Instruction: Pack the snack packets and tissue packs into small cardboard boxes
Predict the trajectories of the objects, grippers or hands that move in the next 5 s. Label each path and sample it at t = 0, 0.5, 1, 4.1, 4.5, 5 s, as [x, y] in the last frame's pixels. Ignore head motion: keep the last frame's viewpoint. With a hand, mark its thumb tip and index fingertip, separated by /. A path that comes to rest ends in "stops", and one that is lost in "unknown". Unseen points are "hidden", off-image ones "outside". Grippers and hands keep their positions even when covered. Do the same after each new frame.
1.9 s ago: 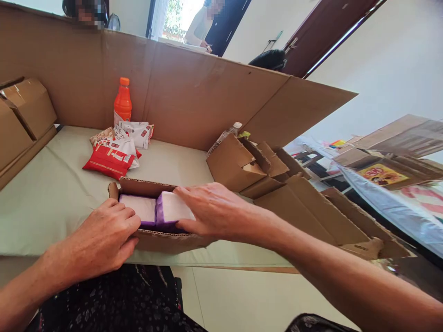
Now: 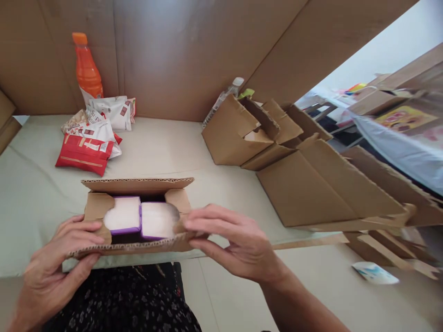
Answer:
small cardboard box: [140, 219] [136, 221] [112, 236] outside stops
long taped cardboard box: [234, 134] [234, 134] [234, 134] [143, 207] [148, 211] [142, 222]
white Super Meal packet: hidden hidden hidden [134, 203] [134, 203] [135, 218]
left hand: [94, 252]/[102, 246] [98, 237]/[108, 214] [77, 277]/[79, 243] unknown
right hand: [190, 240]/[181, 224] [181, 253]/[165, 210] [163, 236]/[150, 211] [180, 243]/[174, 235] [178, 221]/[174, 212] [171, 219]/[157, 219]

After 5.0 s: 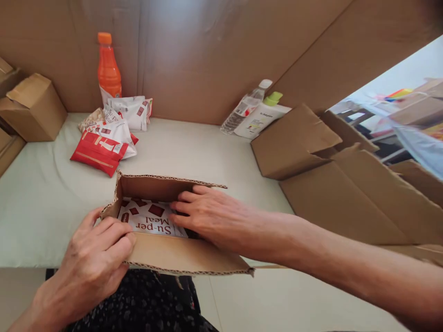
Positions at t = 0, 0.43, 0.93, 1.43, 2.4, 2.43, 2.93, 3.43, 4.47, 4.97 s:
long taped cardboard box: [170, 226] [158, 231] [167, 229] [154, 239] [152, 232] [154, 228] [170, 227] [161, 237] [149, 225] [162, 224]
white Super Meal packet: [151, 219] [142, 217] [161, 227] [163, 232] stops
large red snack packet: [99, 151] [99, 151] [99, 151] [99, 151] [92, 125] [91, 104] [167, 199] [150, 214] [163, 214] [163, 214]
white Super Meal packet: hidden hidden hidden hidden hidden hidden [113, 142] [113, 142] [119, 128] [170, 163]
left hand: [117, 243]/[136, 244] [112, 248]/[133, 245] [112, 248]/[133, 247] [111, 257]/[131, 249] [118, 248]/[132, 245] [115, 249]/[132, 245] [109, 244]/[132, 235] [117, 248]/[138, 239] [132, 251]/[132, 246] [117, 245]/[137, 238]
right hand: [191, 223]/[174, 222] [173, 224]/[163, 224] [194, 218]/[184, 232] [169, 216]/[149, 228] [104, 133]/[97, 133] [114, 125]/[106, 125] [211, 212]/[200, 221] [176, 223]/[172, 227] [133, 119]/[132, 124] [173, 162]/[170, 161]

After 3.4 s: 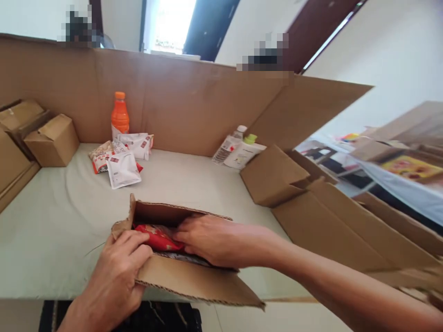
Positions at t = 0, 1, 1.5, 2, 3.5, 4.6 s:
long taped cardboard box: [179, 254] [177, 247] [180, 249] [179, 249] [175, 235] [158, 234]
large red snack packet: [159, 238] [172, 238] [172, 238] [172, 238] [172, 238] hidden
white Super Meal packet: [123, 170] [132, 157] [175, 190] [293, 195] [192, 226] hidden
left hand: [132, 270]/[152, 261] [143, 277]/[145, 269] [131, 267]/[152, 260] [133, 264]/[150, 260] [142, 243]/[146, 227] [128, 280]/[126, 237]
right hand: [186, 247]/[182, 252] [144, 151]/[142, 155] [178, 189]/[174, 188] [252, 207]/[237, 207] [250, 229]/[236, 224] [197, 242]/[186, 218]

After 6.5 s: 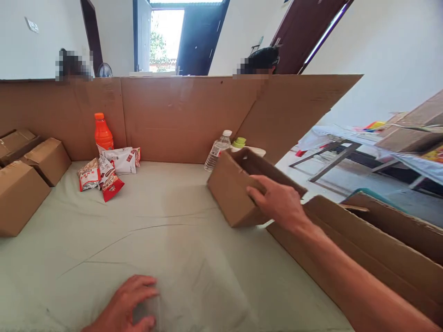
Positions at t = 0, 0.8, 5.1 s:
small cardboard box: [263, 188] [24, 299] outside
beige and red nut packet: [89, 174] [89, 174] [181, 194]
left hand: [150, 320]/[160, 293] [73, 285]/[80, 287] [51, 269]/[58, 257]

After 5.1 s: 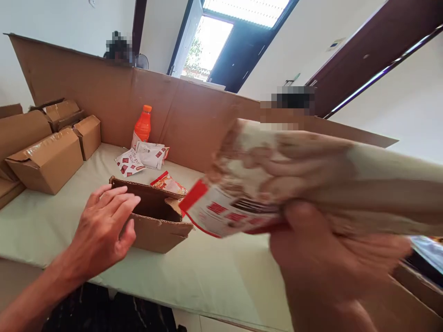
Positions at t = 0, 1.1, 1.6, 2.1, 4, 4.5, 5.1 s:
small cardboard box: [152, 217] hidden [150, 221] [151, 223] hidden [150, 234] [146, 233]
beige and red nut packet: [298, 184] [156, 235] stops
red and orange snack packet: [168, 184] [168, 184] [240, 151] [138, 213] [143, 217] stops
white Super Meal packet: [129, 162] [129, 162] [129, 162] [129, 162] [193, 221] [201, 231] [206, 249]
right hand: [268, 206]/[260, 213] [184, 183]/[185, 182] [222, 176]/[237, 186] [154, 225]/[154, 229] [196, 215]/[190, 206] [198, 229]/[194, 215] [197, 236]/[199, 237]

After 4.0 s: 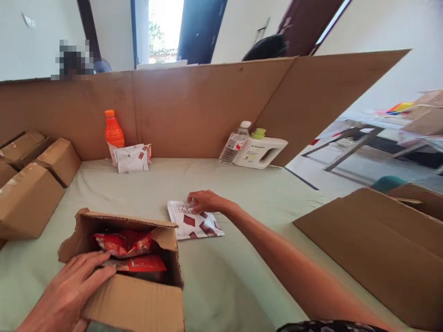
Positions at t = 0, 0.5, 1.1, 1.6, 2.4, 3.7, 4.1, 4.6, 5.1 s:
small cardboard box: hidden [133, 268] [131, 266] [131, 262] [128, 263] [133, 244] [133, 241] [128, 239] [81, 184]
white Super Meal packet: [195, 219] [205, 229] [210, 257] [241, 250] [122, 235] [133, 227] hidden hidden hidden
right hand: [195, 213]/[188, 203] [201, 228]/[194, 212] [195, 246]/[200, 242] [193, 248]/[168, 237] [126, 239]/[121, 236] [185, 231]/[174, 210] [164, 266]/[150, 245] [168, 239]/[154, 222] [111, 213]/[107, 196]

